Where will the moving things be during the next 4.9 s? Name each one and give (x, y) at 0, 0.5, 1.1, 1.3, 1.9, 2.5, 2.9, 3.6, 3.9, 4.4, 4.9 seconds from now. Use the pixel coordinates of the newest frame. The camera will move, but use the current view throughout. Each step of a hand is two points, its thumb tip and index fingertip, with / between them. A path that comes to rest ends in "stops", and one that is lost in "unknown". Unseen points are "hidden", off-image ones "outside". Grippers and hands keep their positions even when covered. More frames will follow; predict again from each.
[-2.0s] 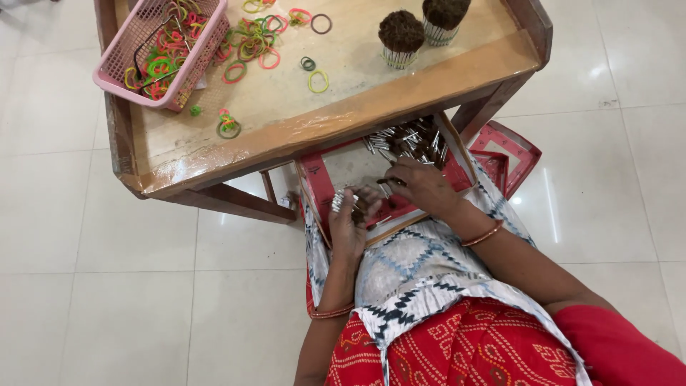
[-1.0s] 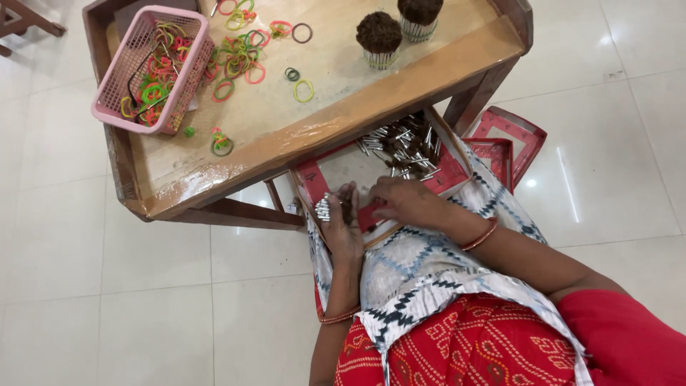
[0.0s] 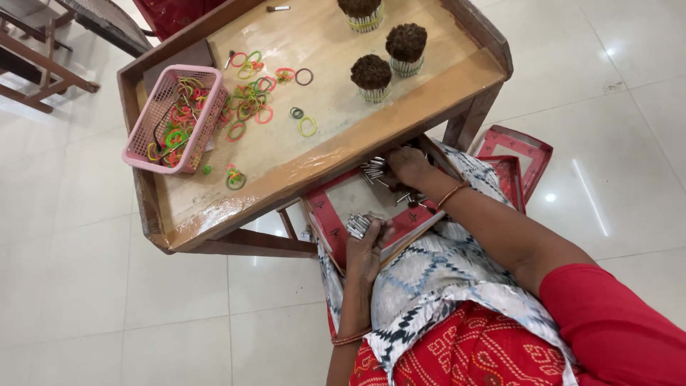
bundle of brush heads with metal ferrules: (361, 226) (354, 223) (347, 229) (350, 228) (364, 226) (369, 226) (362, 228) (357, 226) (355, 228) (358, 225) (352, 228)
left hand: (374, 222)/(375, 218) (366, 217)/(368, 210) (356, 222)/(358, 217) (360, 221)/(362, 217) (382, 224)/(381, 217) (382, 232)/(377, 216) (376, 222)/(378, 217) (371, 221)/(370, 216) stops
right hand: (392, 171)/(392, 163) (382, 193)/(387, 186) (384, 211)/(381, 201) (381, 205)/(379, 204) (377, 215)/(374, 210) (365, 240)/(347, 214) (374, 185)/(376, 180) (377, 221)/(383, 215) (386, 186)/(388, 174) (384, 189)/(385, 185) (379, 230)/(380, 223)

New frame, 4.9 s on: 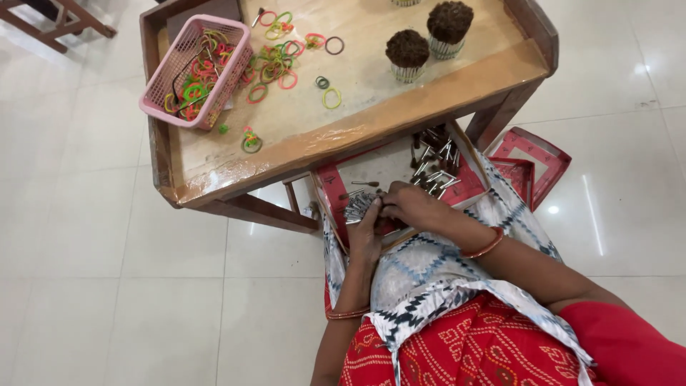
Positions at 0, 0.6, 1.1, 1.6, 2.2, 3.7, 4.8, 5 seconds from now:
bundle of brush heads with metal ferrules: (360, 207) (369, 206) (375, 208) (382, 210) (367, 207) hidden hidden hidden
left hand: (378, 202)/(378, 195) (386, 204)/(384, 196) (391, 219)/(387, 201) (401, 213)/(401, 204) (384, 203)/(384, 196) (395, 217)/(390, 197) stops
right hand: (388, 212)/(389, 206) (392, 193)/(389, 191) (376, 237)/(358, 207) (441, 141)/(444, 123) (402, 188)/(407, 183) (392, 239)/(350, 211) (396, 245)/(361, 218) (396, 243)/(361, 221)

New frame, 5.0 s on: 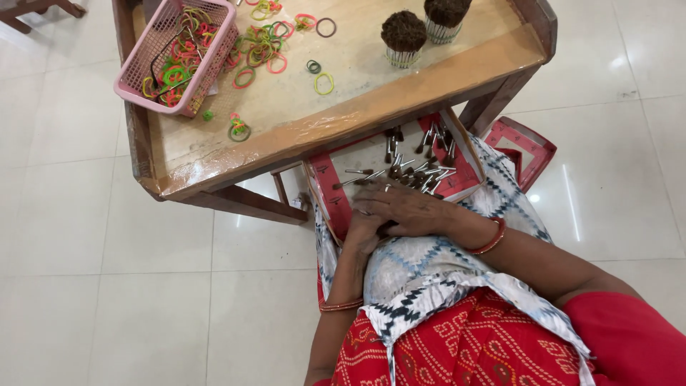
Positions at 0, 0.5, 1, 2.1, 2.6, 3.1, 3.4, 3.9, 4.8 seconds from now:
bundle of brush heads with metal ferrules: hidden (346, 201) (343, 199) (358, 196) (355, 198) (355, 198) (358, 198) (369, 199) (360, 193)
left hand: (389, 209)/(382, 189) (351, 194)/(353, 188) (351, 192)/(352, 187) (376, 193)/(371, 184) (368, 191)/(371, 187) (366, 192)/(370, 189) (371, 192)/(375, 187) (391, 200)/(390, 195) (380, 196)/(379, 188)
right hand: (390, 232)/(355, 210) (375, 210)/(373, 199) (399, 176)/(396, 169) (386, 191)/(383, 186) (384, 210)/(377, 201) (382, 209)/(376, 197) (382, 200)/(376, 193) (409, 120)/(413, 103) (380, 194)/(383, 193)

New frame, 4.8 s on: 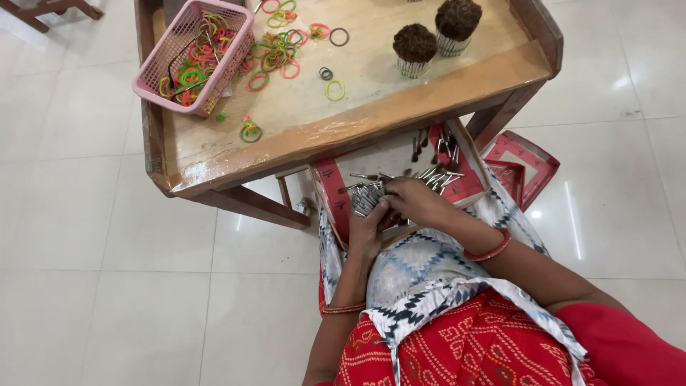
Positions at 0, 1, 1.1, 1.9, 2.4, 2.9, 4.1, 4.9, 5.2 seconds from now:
bundle of brush heads with metal ferrules: (367, 199) (380, 208) (381, 206) (371, 199) (377, 202) (374, 207) (351, 206) (360, 201) (361, 198)
left hand: (387, 203)/(386, 195) (396, 213)/(396, 205) (397, 212)/(397, 203) (382, 196)/(382, 190) (386, 207)/(386, 196) (393, 214)/(394, 203) (362, 201)/(359, 194) (379, 194)/(371, 186) (375, 195)/(371, 188)
right hand: (387, 201)/(389, 200) (410, 154)/(426, 144) (428, 144)/(432, 139) (387, 203)/(384, 197) (383, 219)/(366, 178) (379, 210)/(364, 176) (398, 191)/(396, 188) (397, 216)/(393, 200) (409, 190)/(402, 171)

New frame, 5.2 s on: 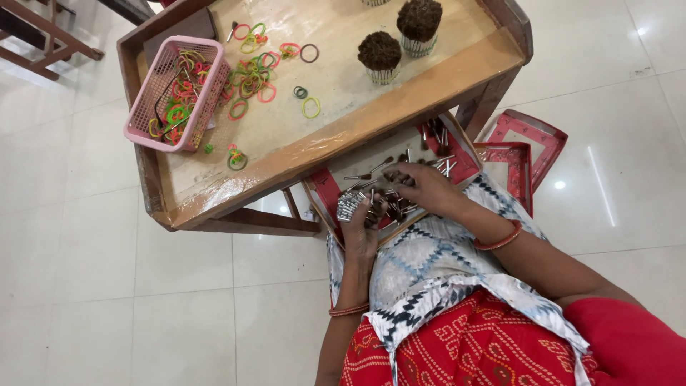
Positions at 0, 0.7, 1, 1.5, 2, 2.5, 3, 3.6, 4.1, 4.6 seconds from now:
bundle of brush heads with metal ferrules: (354, 206) (366, 205) (365, 204) (370, 206) (375, 209) (379, 211) (384, 214) (362, 209) (357, 213) (351, 213)
left hand: (366, 201)/(363, 194) (384, 207)/(375, 193) (381, 201)/(381, 191) (388, 212)/(387, 197) (392, 222)/(388, 200) (399, 225)/(398, 201) (400, 221)/(397, 205) (380, 205)/(376, 195) (373, 205)/(370, 197) (364, 207)/(362, 201)
right hand: (400, 192)/(391, 174) (384, 196)/(384, 194) (401, 176)/(396, 169) (386, 240)/(360, 197) (384, 253)/(353, 221) (387, 249)/(362, 215) (415, 167)/(409, 163) (388, 207)/(388, 198) (388, 189)/(391, 180) (395, 177)/(393, 170)

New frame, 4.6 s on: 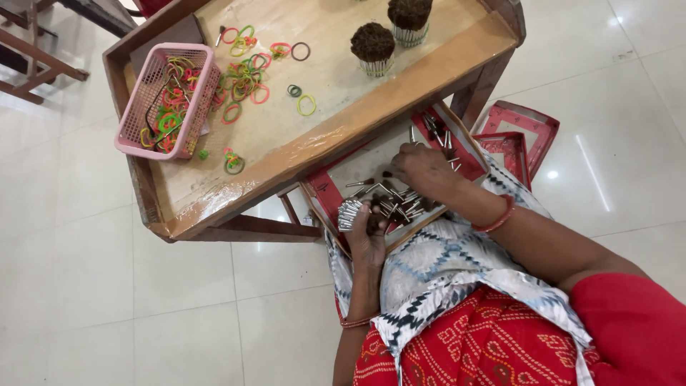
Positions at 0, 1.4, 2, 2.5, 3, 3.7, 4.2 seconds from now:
bundle of brush heads with metal ferrules: (354, 216) (363, 219) (376, 216) (386, 213) (368, 214) (370, 220) (387, 218)
left hand: (366, 208)/(364, 203) (380, 211)/(377, 205) (390, 223)/(386, 206) (400, 216)/(396, 203) (382, 209)/(377, 201) (388, 217)/(391, 204) (408, 222)/(405, 208)
right hand: (395, 176)/(393, 169) (388, 201)/(390, 194) (394, 247)/(357, 220) (443, 137)/(445, 124) (391, 217)/(392, 206) (390, 245)/(373, 219) (341, 158)/(330, 145)

